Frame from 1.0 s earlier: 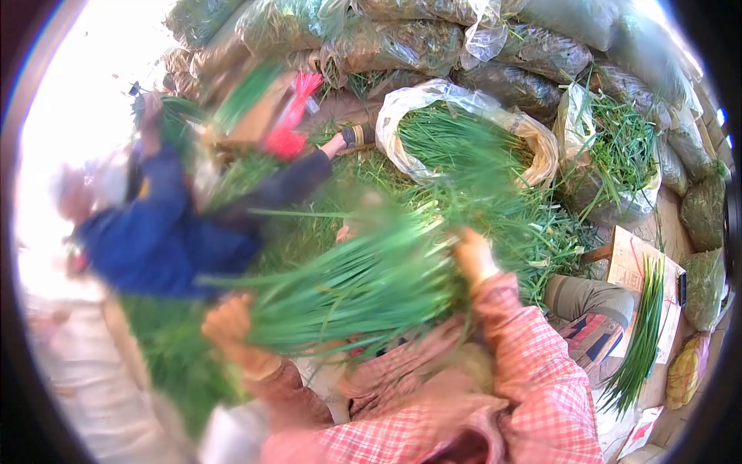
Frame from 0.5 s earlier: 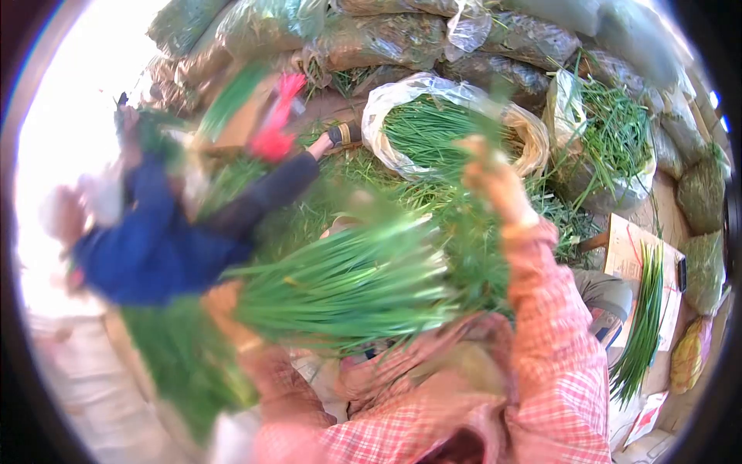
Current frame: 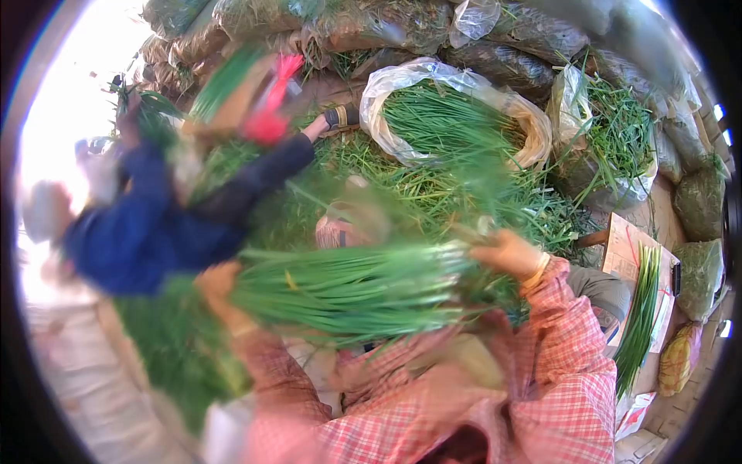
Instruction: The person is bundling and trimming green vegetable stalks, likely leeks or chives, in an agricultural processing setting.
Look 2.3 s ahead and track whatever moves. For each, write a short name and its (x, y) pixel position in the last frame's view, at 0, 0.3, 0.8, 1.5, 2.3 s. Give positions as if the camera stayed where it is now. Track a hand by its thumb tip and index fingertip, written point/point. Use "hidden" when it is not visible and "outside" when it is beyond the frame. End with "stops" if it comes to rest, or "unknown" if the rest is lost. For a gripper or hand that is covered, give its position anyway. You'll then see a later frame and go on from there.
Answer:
large bunch of green stalks: (348, 290) (344, 282) (323, 292) (336, 290) (350, 274)
left hand: (205, 270)/(214, 291) (203, 293)/(219, 307) (202, 326)/(215, 327) (201, 310)/(223, 325) (239, 312)/(251, 315)
right hand: (474, 247)/(466, 239) (570, 198)/(565, 203) (373, 255)/(382, 233) (409, 247)/(403, 248) (602, 223)/(596, 226)

